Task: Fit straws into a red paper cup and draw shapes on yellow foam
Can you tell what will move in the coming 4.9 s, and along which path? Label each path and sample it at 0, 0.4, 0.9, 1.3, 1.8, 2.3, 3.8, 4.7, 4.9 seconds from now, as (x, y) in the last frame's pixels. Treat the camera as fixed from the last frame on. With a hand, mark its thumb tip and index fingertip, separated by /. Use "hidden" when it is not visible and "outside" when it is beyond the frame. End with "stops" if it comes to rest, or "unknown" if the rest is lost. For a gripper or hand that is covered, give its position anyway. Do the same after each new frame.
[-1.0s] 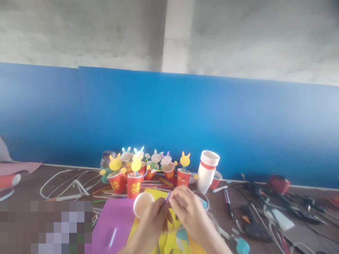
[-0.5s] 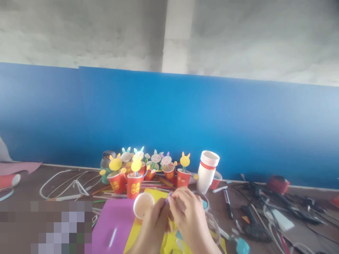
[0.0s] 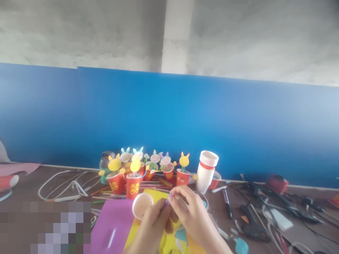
bundle of purple, white and red straws: (167, 203) (167, 203) (166, 196) (167, 198) (152, 225) (149, 222) (163, 195) (162, 208) (155, 220)
small roll of clear tape: hidden (171, 221) (173, 213) (174, 217) (173, 207) (168, 199) (171, 204) (170, 194) (171, 192)
left hand: (172, 202)/(174, 220) (173, 201)/(172, 210) (170, 195)/(168, 209) (168, 197)/(167, 211) (180, 221)/(175, 235) (174, 214)/(165, 230) (165, 194)/(165, 206) (175, 204)/(168, 213) (180, 215)/(172, 223)
right hand: (171, 195)/(171, 201) (170, 195)/(170, 208) (174, 193)/(165, 193) (174, 213)/(167, 208) (178, 204)/(166, 199) (167, 197)/(167, 184) (175, 208)/(171, 201) (179, 190)/(173, 182) (181, 186)/(175, 179)

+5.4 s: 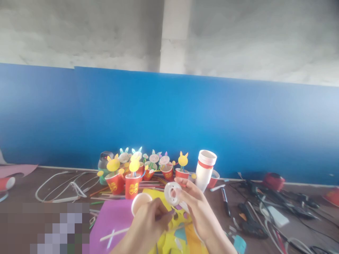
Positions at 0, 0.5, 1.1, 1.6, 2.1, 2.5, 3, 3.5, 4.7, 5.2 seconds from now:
bundle of purple, white and red straws: (148, 222) (151, 212) (156, 212) (155, 207) (159, 200) (158, 195) (156, 203) (159, 219) hidden (160, 216)
small roll of clear tape: (173, 193) (171, 198) (170, 202) (173, 201) (174, 203) (172, 200) (172, 198) (170, 212) (166, 197) (162, 182)
left hand: (175, 211)/(166, 220) (168, 201)/(166, 214) (166, 196)/(167, 204) (161, 189)/(161, 203) (166, 198)/(167, 201) (163, 193)/(163, 197) (165, 196)/(161, 193) (173, 204)/(163, 201) unknown
right hand: (175, 187)/(174, 181) (173, 194)/(172, 189) (170, 203)/(170, 202) (171, 205)/(169, 199) (175, 200)/(171, 197) (172, 204)/(170, 197) (172, 199)/(170, 193) (177, 204)/(167, 198) (169, 195)/(166, 187) (169, 198)/(167, 202)

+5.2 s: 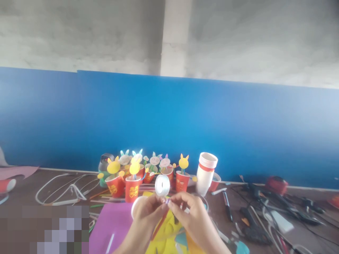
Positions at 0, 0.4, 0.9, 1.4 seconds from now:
bundle of purple, white and red straws: (160, 220) (161, 221) (161, 221) (162, 210)
small roll of clear tape: (162, 186) (159, 185) (157, 188) (154, 211)
left hand: (171, 202)/(169, 204) (169, 203)/(167, 204) (167, 202)/(166, 208) (163, 210)/(164, 207)
right hand: (169, 201)/(168, 206) (168, 200)/(167, 202) (167, 198)/(167, 201) (160, 229)/(162, 211)

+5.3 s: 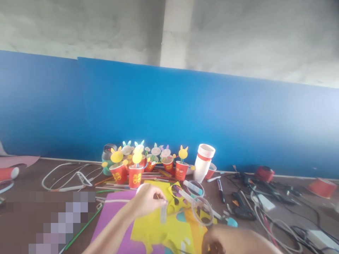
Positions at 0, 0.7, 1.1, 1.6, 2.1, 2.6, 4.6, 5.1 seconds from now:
bundle of purple, white and red straws: (157, 198) (158, 201) (158, 201) (157, 201) (157, 200) (154, 192) (171, 197) (172, 191)
small roll of clear tape: (164, 213) (165, 224) (166, 223) (164, 224) (163, 221) (155, 233) stops
black-handled scissors: hidden (184, 216) (184, 216) (185, 216) (184, 215) (181, 216) (183, 225) (183, 225)
left hand: (165, 202)/(165, 204) (169, 211)/(170, 212) (169, 210)/(170, 211) (170, 209)/(170, 211) (169, 207)/(169, 209) (165, 179)/(163, 184) (174, 197)/(174, 190) (179, 205)/(179, 206)
right hand: outside/(205, 251) (196, 225)/(182, 218) (196, 225)/(182, 219) (195, 225)/(182, 218) (195, 225)/(183, 220) (195, 227)/(183, 215) (168, 173)/(171, 184) (174, 168)/(178, 179)

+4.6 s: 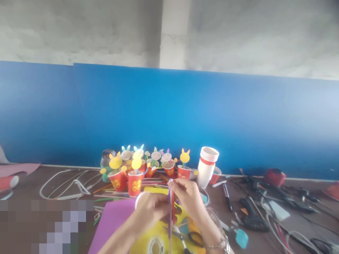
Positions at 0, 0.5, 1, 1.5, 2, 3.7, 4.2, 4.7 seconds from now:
bundle of purple, white and red straws: (171, 207) (173, 201) (150, 186) (148, 183) (149, 188) (160, 190) (163, 194) (167, 193)
black-handled scissors: (186, 241) (186, 241) (186, 241) (186, 241) (184, 239) (182, 239) (186, 233) (193, 244)
left hand: (174, 209)/(175, 199) (180, 217)/(180, 219) (158, 180)/(157, 178) (152, 177)/(151, 174) (151, 177)/(151, 172) (168, 190)/(166, 191) (170, 197)/(169, 196) (172, 200)/(168, 201)
right hand: (168, 181)/(171, 192) (175, 174)/(179, 187) (178, 224)/(181, 223) (162, 210)/(164, 223) outside/(186, 235) (196, 253)/outside (194, 247)/(189, 243) (170, 180)/(170, 184)

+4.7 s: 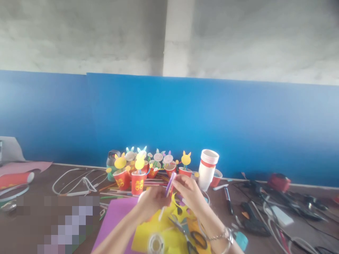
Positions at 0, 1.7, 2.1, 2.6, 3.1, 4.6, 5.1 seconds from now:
bundle of purple, white and red straws: (168, 192) (180, 223) (171, 205) (173, 213) (173, 209) (166, 207) (166, 209)
left hand: (172, 199)/(169, 200) (172, 217)/(172, 220) (166, 189)/(169, 192) (169, 211)/(171, 223) (174, 202)/(176, 209) (170, 191)/(166, 204) (174, 205)/(167, 215)
right hand: (171, 179)/(171, 183) (176, 215)/(180, 221) (172, 187)/(168, 187) (171, 210)/(172, 219) (167, 197)/(165, 203) (172, 201)/(172, 203) (167, 200)/(171, 201)

